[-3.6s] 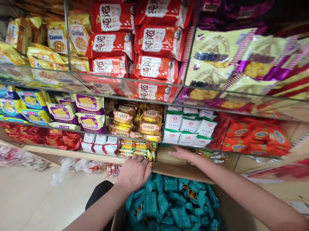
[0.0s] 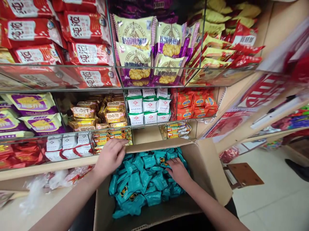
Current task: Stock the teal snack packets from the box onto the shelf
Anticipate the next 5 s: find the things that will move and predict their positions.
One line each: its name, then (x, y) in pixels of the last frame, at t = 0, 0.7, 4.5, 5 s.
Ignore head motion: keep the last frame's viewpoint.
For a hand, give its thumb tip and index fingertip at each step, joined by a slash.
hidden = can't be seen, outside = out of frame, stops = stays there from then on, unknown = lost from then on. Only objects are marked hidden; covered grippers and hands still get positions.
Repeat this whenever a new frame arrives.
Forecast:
teal snack packet: (167, 165) (153, 173) hidden hidden
left hand: (127, 153)/(130, 150) (152, 176)/(149, 168) (112, 151)/(117, 153) (112, 151)/(117, 152)
right hand: (168, 167)/(166, 164) (160, 176)/(160, 173) unknown

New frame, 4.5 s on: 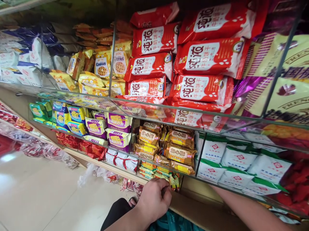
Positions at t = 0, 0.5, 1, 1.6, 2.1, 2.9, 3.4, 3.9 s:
left hand: (167, 190)/(172, 194) (167, 190)/(172, 194) (168, 186)/(170, 189) (182, 222)/(194, 210) outside outside outside outside/(206, 225)

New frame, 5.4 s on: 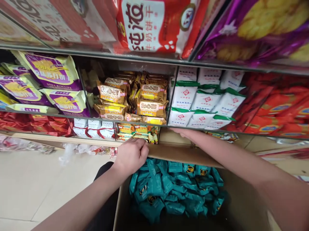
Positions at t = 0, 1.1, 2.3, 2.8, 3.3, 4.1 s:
teal snack packet: hidden (201, 215) hidden hidden (169, 128) (178, 137)
left hand: (146, 144)/(144, 149) (197, 215)/(190, 195) (155, 150)/(151, 152) (153, 150)/(151, 152) (154, 150)/(150, 153) (160, 187)/(170, 178)

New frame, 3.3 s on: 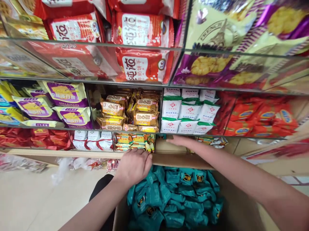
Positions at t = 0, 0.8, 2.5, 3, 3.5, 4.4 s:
teal snack packet: (164, 137) (170, 143) hidden hidden hidden hidden
teal snack packet: hidden hidden hidden hidden (162, 138) (169, 144)
left hand: (151, 156)/(147, 160) (156, 190)/(166, 181) (145, 153)/(142, 159) (145, 153)/(143, 159) (144, 153)/(142, 159) (147, 155)/(142, 159)

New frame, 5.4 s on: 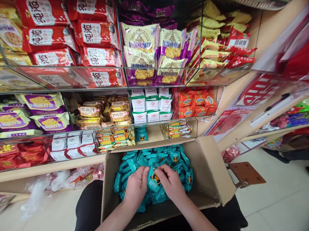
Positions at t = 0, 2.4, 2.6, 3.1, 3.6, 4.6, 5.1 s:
teal snack packet: (154, 179) (140, 135) (138, 133) (139, 136) (138, 141) (143, 140) hidden
left hand: (148, 168)/(148, 178) (120, 144)/(122, 147) stops
right hand: (156, 172)/(156, 175) (144, 139)/(142, 133) (153, 151)/(149, 148) (141, 141)/(140, 139) (135, 140)/(135, 139) (145, 138)/(145, 138) unknown

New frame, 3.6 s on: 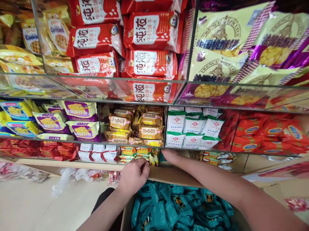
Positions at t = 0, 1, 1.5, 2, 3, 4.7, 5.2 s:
teal snack packet: (162, 156) (168, 156) hidden hidden (179, 159) hidden hidden
teal snack packet: hidden hidden hidden hidden (188, 204) (169, 157) (166, 155)
left hand: (146, 164)/(148, 168) (147, 164)/(148, 170) (148, 163)/(149, 169) (147, 164)/(149, 169) (157, 187)/(160, 175) (149, 164)/(149, 169) (148, 164)/(149, 169)
right hand: (159, 154)/(159, 152) (170, 154)/(169, 153) unknown

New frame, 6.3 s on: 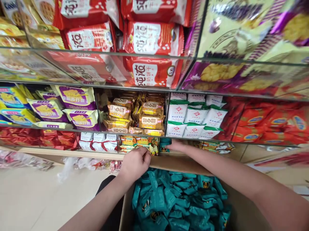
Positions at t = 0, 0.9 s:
teal snack packet: (165, 146) (181, 156)
left hand: (147, 152)/(147, 157) (174, 200)/(185, 190)

